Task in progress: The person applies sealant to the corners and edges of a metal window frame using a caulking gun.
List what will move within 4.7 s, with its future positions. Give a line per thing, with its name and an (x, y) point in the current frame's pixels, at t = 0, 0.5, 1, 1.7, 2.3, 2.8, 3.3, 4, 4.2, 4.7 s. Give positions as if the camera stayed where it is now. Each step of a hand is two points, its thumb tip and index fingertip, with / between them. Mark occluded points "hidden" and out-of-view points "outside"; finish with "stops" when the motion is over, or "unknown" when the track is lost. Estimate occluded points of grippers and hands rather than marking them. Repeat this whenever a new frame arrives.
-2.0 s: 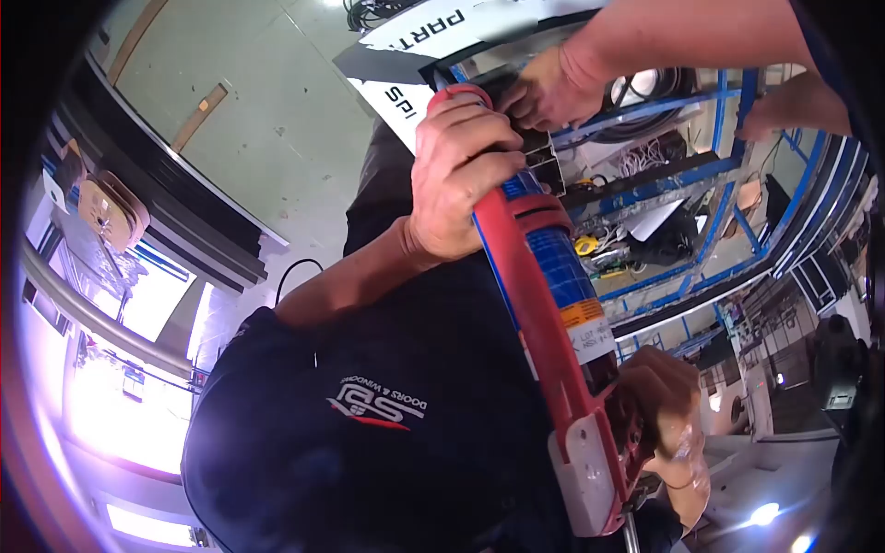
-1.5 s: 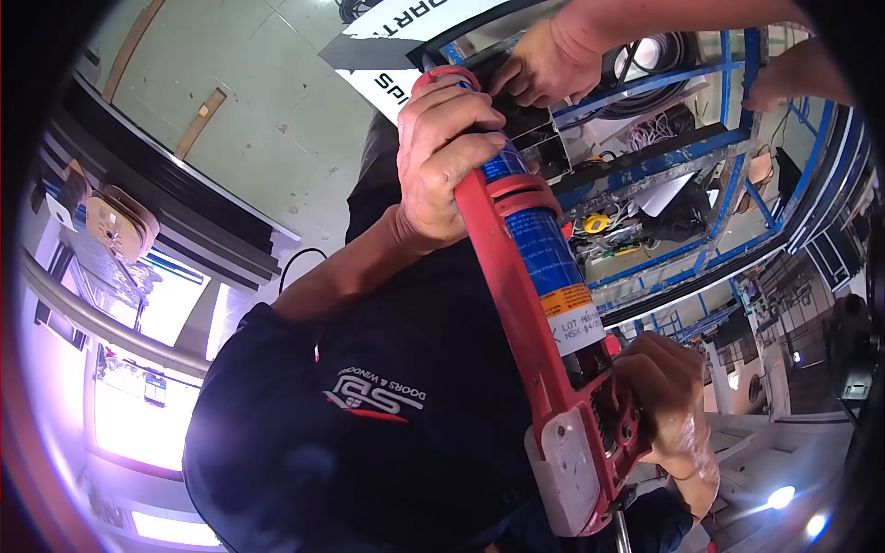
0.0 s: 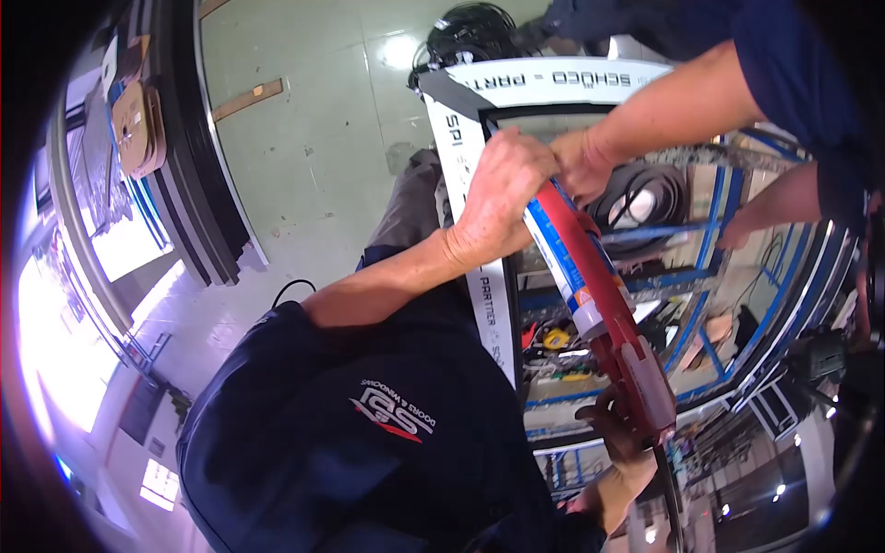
red caulking gun with sealant cartridge: (588, 283) (599, 264) (601, 268) (595, 281) (602, 270) (583, 272) (577, 271) (571, 256) (572, 258) (578, 263)
left hand: (557, 207)/(560, 169) (565, 206)/(568, 166) (569, 214)/(577, 170) (568, 220)/(578, 178) (546, 251)/(566, 210) (464, 184)/(465, 180) (458, 158)/(454, 147) (501, 204)/(496, 195) (487, 182)/(476, 176) (487, 206)/(479, 196)
right hand: (573, 420)/(614, 361) (621, 438)/(656, 354) (677, 430)/(646, 374) (604, 428)/(626, 368) (612, 348)/(603, 323) (597, 342)/(589, 323) (587, 342)/(584, 325) stops

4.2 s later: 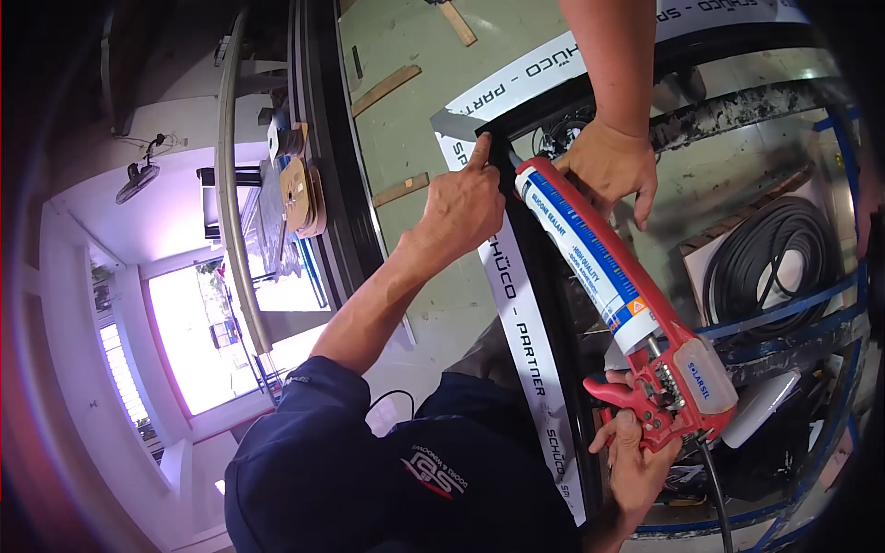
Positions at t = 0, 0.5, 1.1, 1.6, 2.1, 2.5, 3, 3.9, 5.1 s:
red caulking gun with sealant cartridge: (606, 276) (609, 279) (628, 292) (630, 280) (631, 275) (633, 271) (634, 257) (627, 258) (624, 257)
left hand: (486, 194)/(478, 191) (483, 217)/(478, 209) (537, 197)/(576, 199) (540, 196)/(580, 197) (542, 199)/(579, 195) (552, 202)/(580, 197) (551, 197)/(576, 191) (545, 196)/(575, 188) (543, 195)/(572, 186)
right hand: (624, 410)/(644, 378) (631, 405)/(635, 382) (649, 407)/(648, 377) (651, 394)/(644, 366) (657, 386)/(646, 364) (660, 381)/(649, 359) (661, 374)/(652, 351) (659, 384)/(638, 374) (659, 384)/(639, 379)

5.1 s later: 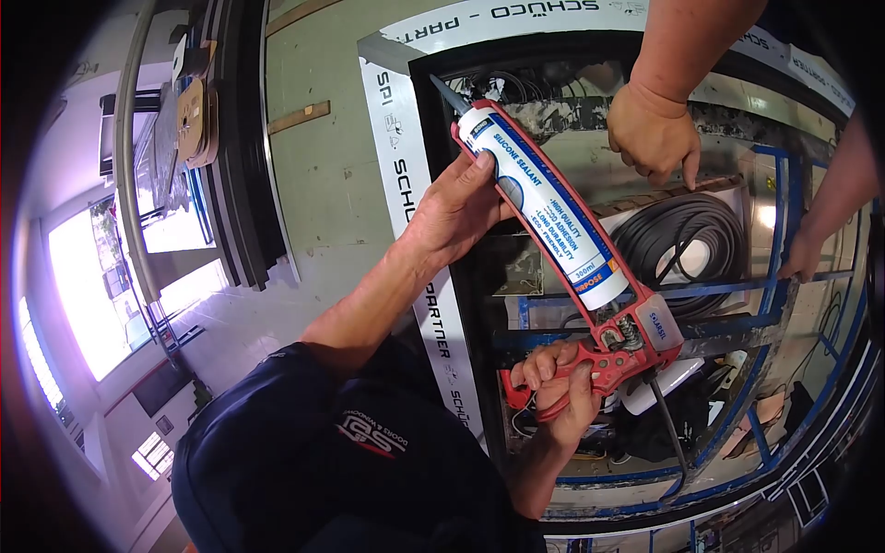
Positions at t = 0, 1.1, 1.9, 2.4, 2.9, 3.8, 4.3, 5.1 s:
red caulking gun with sealant cartridge: (564, 235) (564, 237) (565, 240) (565, 242) (563, 241) (579, 336) (588, 355) (523, 470)
right hand: (586, 368)/(563, 360) (587, 370)/(563, 364) (587, 372)/(562, 367) (586, 374)/(561, 369) (585, 374)/(559, 357) (603, 451)/(607, 434) (574, 456)/(575, 424) (472, 522)/(488, 486)

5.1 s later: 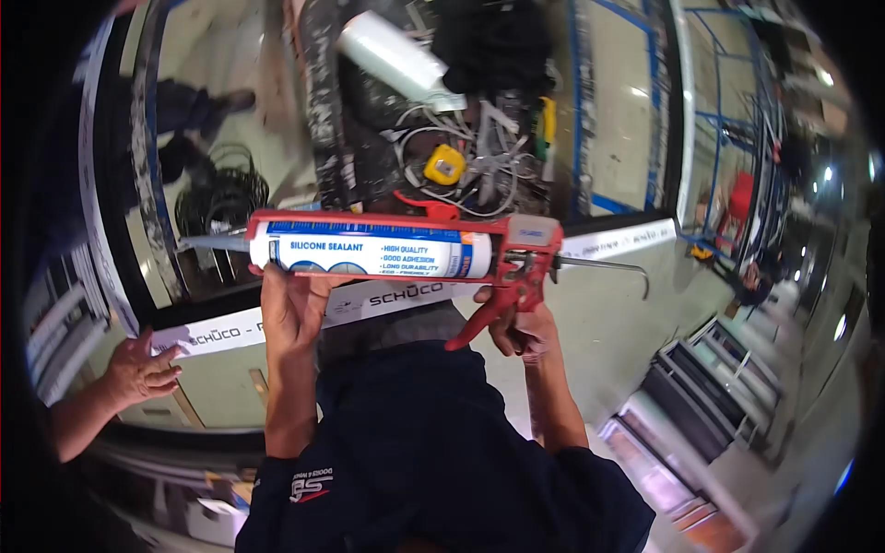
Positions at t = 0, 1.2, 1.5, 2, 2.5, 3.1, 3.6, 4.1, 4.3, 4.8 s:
red caulking gun with sealant cartridge: (415, 250) (702, 321) (728, 286) (736, 238) (736, 208) (733, 194) (729, 194) (734, 212) (734, 219) (745, 240)
left hand: (264, 262)/(294, 228) (717, 291)/(708, 280) (722, 252)/(720, 256) (714, 224)/(715, 227) (709, 217)/(705, 207) (701, 214)/(701, 198) (695, 211)/(697, 195) (697, 223)/(700, 201) (699, 228)/(702, 221) (745, 241)/(743, 231)
right hand: (523, 316)/(488, 280) (690, 367)/(686, 352) (735, 333)/(734, 322) (763, 275)/(757, 267) (778, 229)/(774, 211) (779, 199)/(774, 180) (770, 203)/(764, 185) (771, 222)/(765, 204) (770, 232)/(763, 217) (766, 235)/(756, 222)

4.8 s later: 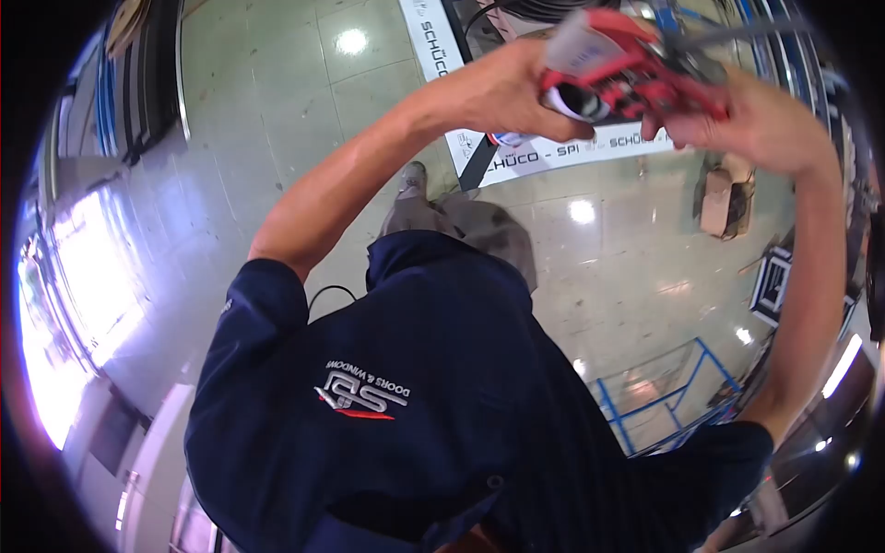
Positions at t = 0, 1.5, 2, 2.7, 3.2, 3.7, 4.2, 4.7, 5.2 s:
red caulking gun with sealant cartridge: (588, 80) (595, 186) (593, 186) (587, 198) stops
left hand: (584, 137)/(598, 91) (536, 170)/(499, 127) (499, 164)/(438, 141) (497, 166)/(441, 146) (498, 167)/(439, 145) (499, 167)/(440, 146) (499, 166)/(440, 148) (499, 165)/(441, 140) (498, 166)/(443, 139)
right hand: (671, 130)/(653, 98) (719, 233)/(695, 191) (713, 235)/(693, 191) (707, 257)/(693, 213) (707, 258)/(692, 217) (709, 260)/(692, 217) (713, 263)/(693, 219) (715, 262)/(694, 220) (721, 262)/(692, 217)

